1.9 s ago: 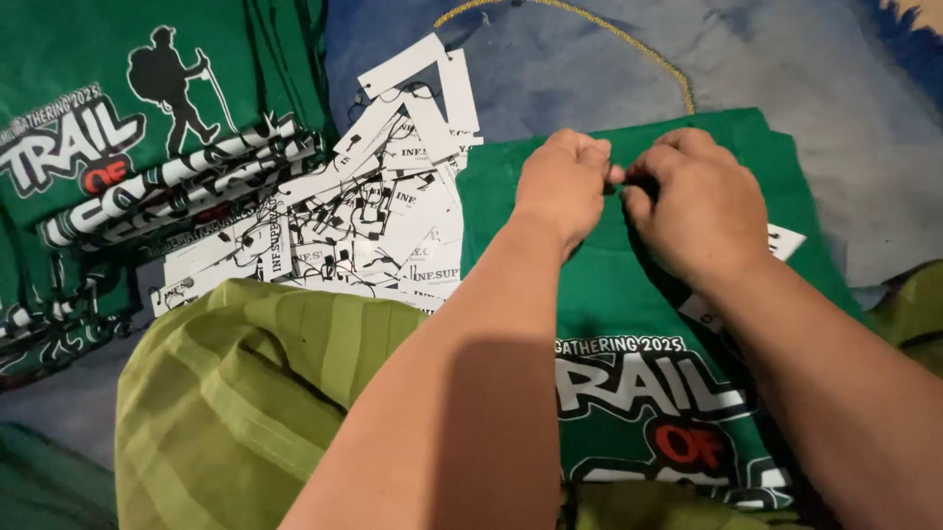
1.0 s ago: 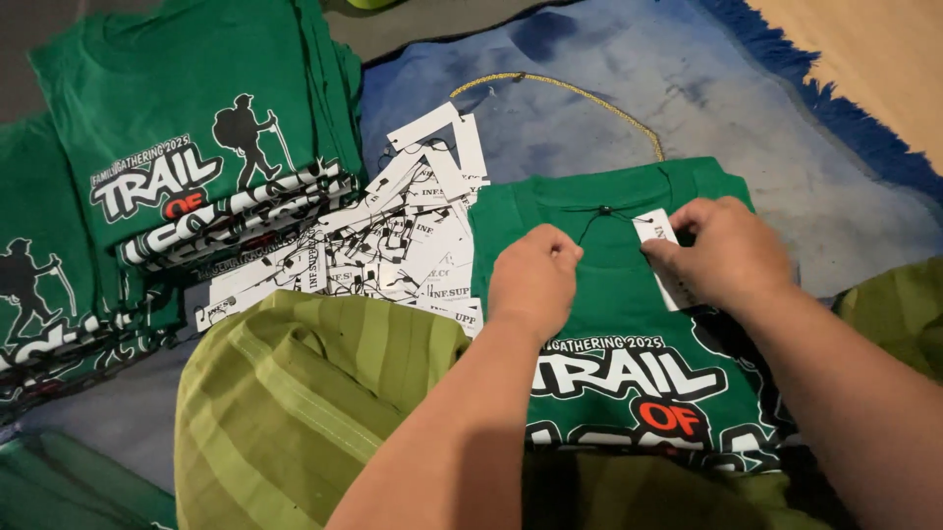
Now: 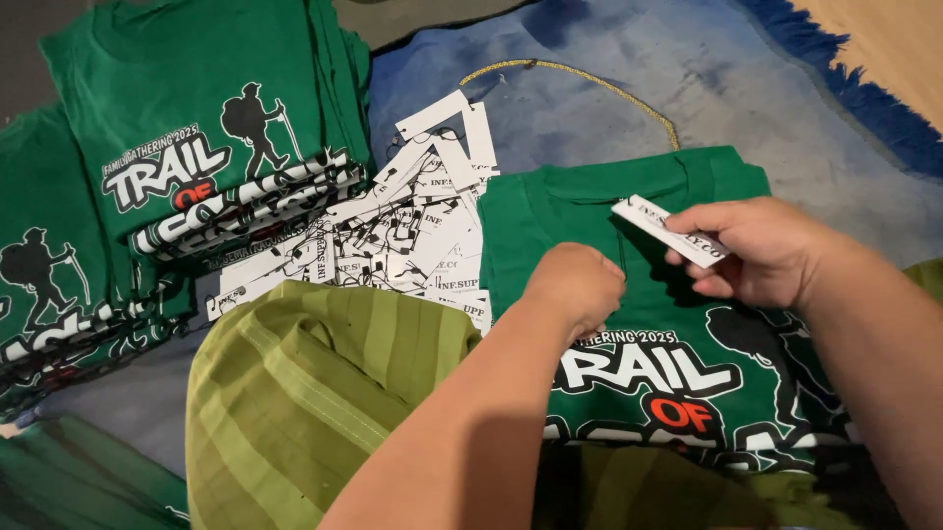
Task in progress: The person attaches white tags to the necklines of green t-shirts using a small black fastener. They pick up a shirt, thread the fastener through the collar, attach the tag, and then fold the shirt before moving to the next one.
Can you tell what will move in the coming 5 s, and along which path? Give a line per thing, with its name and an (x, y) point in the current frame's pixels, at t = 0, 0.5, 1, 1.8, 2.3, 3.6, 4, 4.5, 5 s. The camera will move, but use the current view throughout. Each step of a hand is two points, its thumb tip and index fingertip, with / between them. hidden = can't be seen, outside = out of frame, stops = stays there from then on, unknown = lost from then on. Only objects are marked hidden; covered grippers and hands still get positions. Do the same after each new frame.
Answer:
green printed t-shirt: (645, 309) (645, 309) (645, 309) (637, 292) (642, 304) (657, 306) (657, 298) (667, 292) (672, 300)
white hang tag with black string: (670, 233) (636, 228) (641, 196) (626, 187) (625, 204) (623, 213) stops
left hand: (605, 291)/(621, 293) (627, 266)/(636, 273) (572, 238)/(601, 214) (599, 236)/(603, 239) (584, 242)/(587, 230) (539, 244)/(545, 226) (527, 222)/(507, 193) (520, 232)/(505, 226) (535, 258)/(534, 263)
right hand: (679, 224)/(674, 242) (652, 229)/(638, 231) (650, 208)/(654, 200) (622, 214)/(639, 204) (671, 210)/(664, 205) (723, 205)/(700, 136) (739, 216)/(746, 183) (745, 212)/(736, 203) (762, 251)/(749, 244)

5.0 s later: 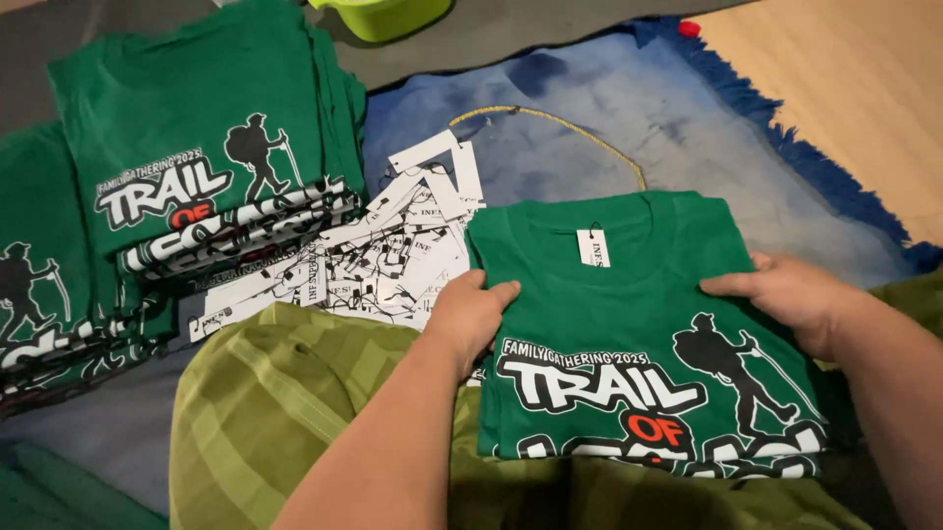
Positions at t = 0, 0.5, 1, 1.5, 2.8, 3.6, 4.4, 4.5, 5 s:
green printed t-shirt: (634, 331) (626, 326) (407, 357) outside outside (41, 473) stops
white hang tag with black string: (594, 249) (589, 245) (296, 289) outside outside outside hidden hidden hidden
left hand: (509, 290)/(508, 294) (513, 300)/(520, 275) (257, 347)/(253, 290) outside outside (168, 452)/(71, 416) (463, 261)/(465, 250) (465, 249)/(468, 250) (469, 227)/(470, 234)
right hand: (714, 290)/(703, 283) (709, 280)/(678, 258) (446, 254)/(419, 216) outside outside (260, 415)/(211, 361) (485, 266)/(471, 231) (479, 257)/(464, 229) (478, 250)/(463, 205)

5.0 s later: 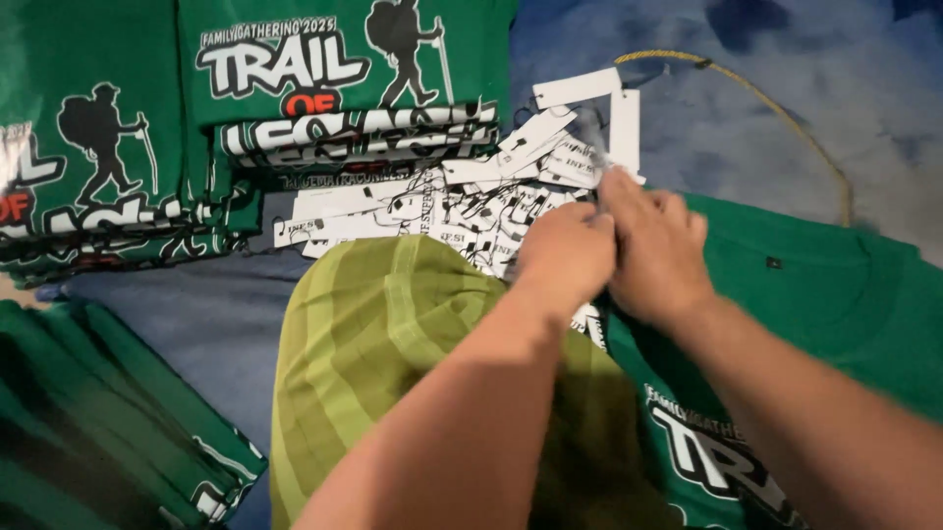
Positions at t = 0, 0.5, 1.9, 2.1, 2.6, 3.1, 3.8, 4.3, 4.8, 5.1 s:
white hang tag with black string: (592, 144) (650, 282) (828, 392) (890, 389) outside outside outside outside outside outside
left hand: (612, 221)/(599, 222) (620, 226)/(618, 242) (692, 348)/(689, 363) (696, 341)/(695, 357) (704, 347)/(692, 365) (757, 323)/(739, 342) (772, 276)/(762, 266) (780, 263)/(770, 266) (779, 261)/(765, 267) (769, 271)/(767, 252)
right hand: (604, 246)/(604, 184) (692, 320)/(676, 312) (789, 353)/(783, 337) (861, 347)/(851, 335) (926, 358)/outside (761, 351)/(746, 304) (827, 283)/(825, 287) (828, 276)/(823, 278) (819, 273)/(817, 277) (807, 273)/(807, 269)

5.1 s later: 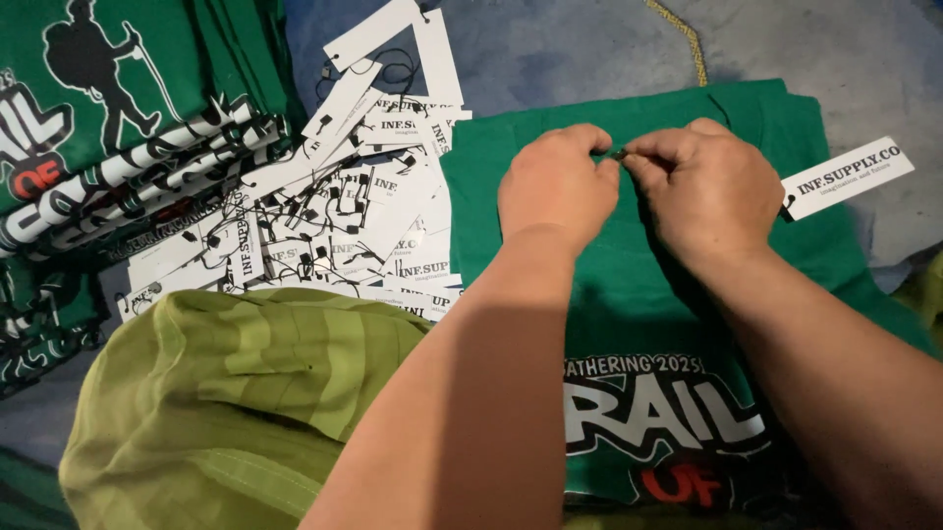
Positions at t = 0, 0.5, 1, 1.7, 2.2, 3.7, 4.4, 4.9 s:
white hang tag with black string: (846, 178) (843, 181) (839, 181) (835, 214) (717, 201) (655, 208) (638, 189) (635, 199)
left hand: (602, 171)/(599, 150) (601, 174)/(604, 159) (598, 163)/(599, 174) (518, 170)/(530, 164) (470, 170)/(485, 149) (591, 254)/(619, 237) (619, 276)/(604, 292) (602, 231)/(603, 205)
right hand: (640, 159)/(640, 153) (638, 165)/(641, 153) (638, 153)/(639, 161) (675, 175)/(667, 148) (711, 208)/(721, 170) (658, 199)/(656, 195) (649, 190)/(652, 191) (660, 229)/(662, 234)

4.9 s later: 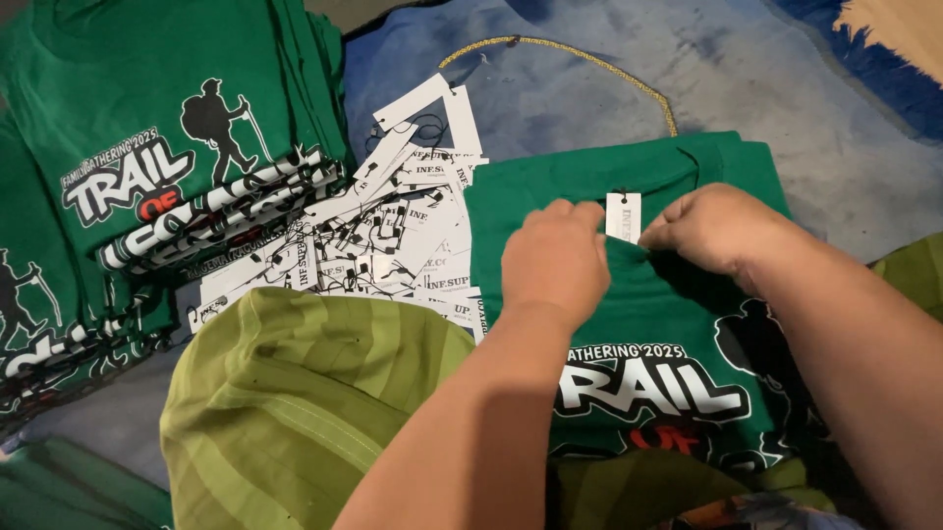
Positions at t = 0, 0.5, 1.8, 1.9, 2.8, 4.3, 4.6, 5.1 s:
green printed t-shirt: (637, 309) (636, 302) (653, 292) (646, 296) (741, 201) (890, 90) stops
white hang tag with black string: (623, 221) (622, 214) (618, 207) (625, 205) (714, 126) (920, 20) stops
white hang tag with black string: hidden hidden hidden hidden hidden (462, 212) (462, 204) (490, 150)
left hand: (593, 241)/(594, 222) (534, 203)/(538, 158) (477, 194)/(485, 198) (503, 224)/(507, 250) (649, 171)/(650, 152) (528, 237)/(479, 214) (516, 208)/(494, 187) (494, 161)/(490, 157)
right hand: (645, 244)/(648, 249) (667, 211)/(656, 185) (761, 129)/(763, 125) (728, 202)/(732, 195) (865, 173)/(844, 136) (681, 268)/(688, 207) stops

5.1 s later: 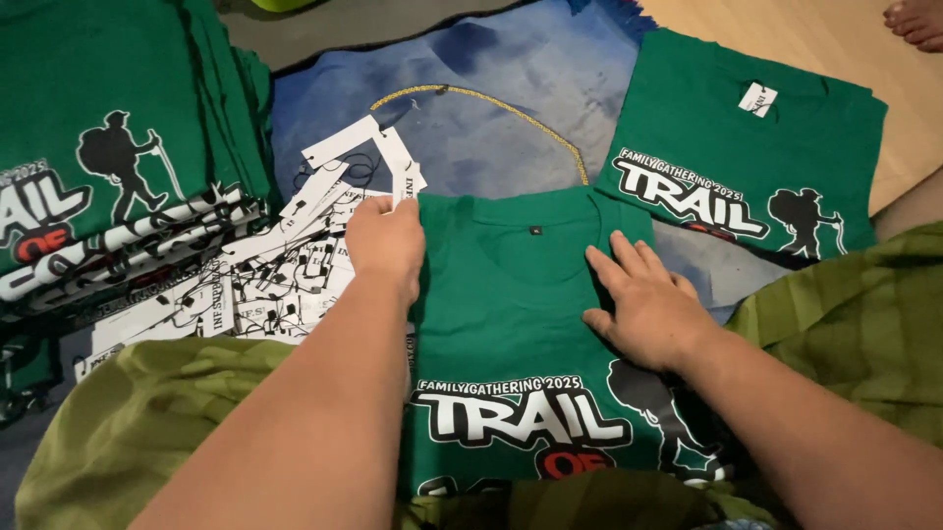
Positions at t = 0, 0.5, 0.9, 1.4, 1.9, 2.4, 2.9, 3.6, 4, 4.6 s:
white hang tag with black string: (404, 199) (537, 302) (548, 355) (541, 356) (553, 363) (526, 362) (432, 322) (416, 282) (414, 306) (581, 264)
left hand: (407, 209)/(405, 205) (522, 305)/(543, 305) (526, 368)/(542, 373) (527, 373)/(540, 371) (541, 301)/(514, 278) (380, 248)/(408, 250) (373, 300)/(381, 293) (389, 272)/(401, 257) (542, 321)/(537, 321) (413, 301)/(427, 292)
right hand: (590, 313)/(596, 253) (532, 273)/(528, 306) (592, 279)/(580, 281) (614, 261)/(609, 256) (553, 296)/(543, 299) (554, 305)/(568, 308) (561, 315)/(570, 290) (549, 313)/(547, 303) (525, 372)/(494, 255) (592, 272)/(599, 274)

